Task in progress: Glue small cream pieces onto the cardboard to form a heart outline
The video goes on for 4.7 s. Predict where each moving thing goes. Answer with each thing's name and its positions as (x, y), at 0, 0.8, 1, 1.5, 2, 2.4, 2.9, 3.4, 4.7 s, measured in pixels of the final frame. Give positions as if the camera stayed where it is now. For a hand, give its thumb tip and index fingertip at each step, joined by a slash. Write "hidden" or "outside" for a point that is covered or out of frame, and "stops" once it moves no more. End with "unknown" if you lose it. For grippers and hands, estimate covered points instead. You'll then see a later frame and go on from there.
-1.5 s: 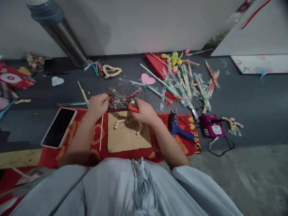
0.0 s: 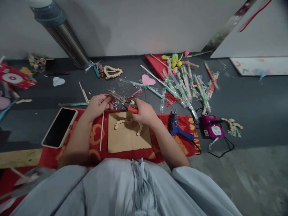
small cream stick piece: (110, 97) (110, 96) (110, 96) (111, 97) (111, 97) (111, 97) (110, 93) (108, 91) (109, 94)
left hand: (113, 97)/(114, 102) (110, 97)/(113, 99) (111, 97)/(112, 102) (111, 98)/(113, 102) (111, 98)/(112, 105) (111, 99)/(111, 105) (109, 95)/(111, 97) (110, 93)/(110, 96) (111, 95)/(113, 100)
right hand: (134, 113)/(133, 107) (134, 114)/(132, 103) (134, 113)/(132, 105) (135, 113)/(134, 109) (135, 114)/(134, 110) (135, 114)/(134, 111) (137, 110)/(138, 101) (133, 113)/(134, 109) (133, 114)/(135, 110)

